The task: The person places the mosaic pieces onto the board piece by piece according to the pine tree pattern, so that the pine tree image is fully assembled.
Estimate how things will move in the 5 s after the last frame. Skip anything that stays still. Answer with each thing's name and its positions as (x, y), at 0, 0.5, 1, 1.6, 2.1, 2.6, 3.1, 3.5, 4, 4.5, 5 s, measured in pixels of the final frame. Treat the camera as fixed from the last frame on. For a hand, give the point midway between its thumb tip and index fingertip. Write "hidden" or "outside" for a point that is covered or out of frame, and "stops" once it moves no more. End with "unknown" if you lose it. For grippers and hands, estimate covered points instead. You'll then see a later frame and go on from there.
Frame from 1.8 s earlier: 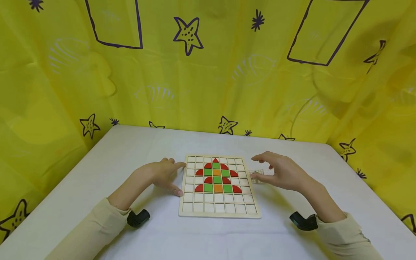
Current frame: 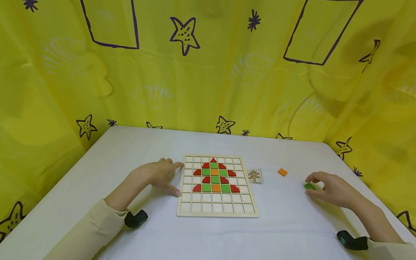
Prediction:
green square mosaic tile: (309, 186) (308, 187) (305, 187) (295, 181) (281, 179) (270, 175) (255, 175) (246, 177) (233, 184) (221, 193) (217, 197)
right hand: (309, 190) (311, 192) (308, 191) (297, 186) (283, 183) (273, 180) (258, 179) (250, 181) (237, 187) (225, 197) (220, 199)

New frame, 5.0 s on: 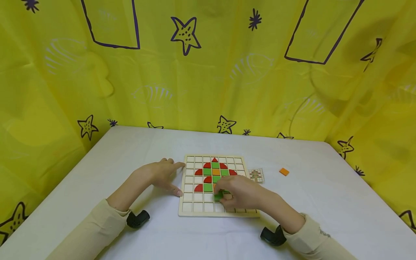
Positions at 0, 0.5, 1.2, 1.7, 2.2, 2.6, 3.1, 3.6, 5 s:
right hand: (222, 199) (224, 196) (241, 174) (254, 167) (270, 165) (281, 163) (287, 169) stops

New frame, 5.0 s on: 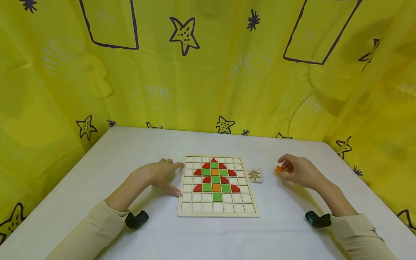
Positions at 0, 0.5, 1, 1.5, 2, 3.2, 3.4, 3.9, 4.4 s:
orange square mosaic tile: (279, 170) (271, 170) (265, 170) (257, 173) (248, 176) (225, 192) (221, 195) (218, 203) (218, 206)
right hand: (283, 171) (276, 171) (269, 172) (261, 174) (253, 178) (228, 195) (225, 200) (222, 207) (222, 208)

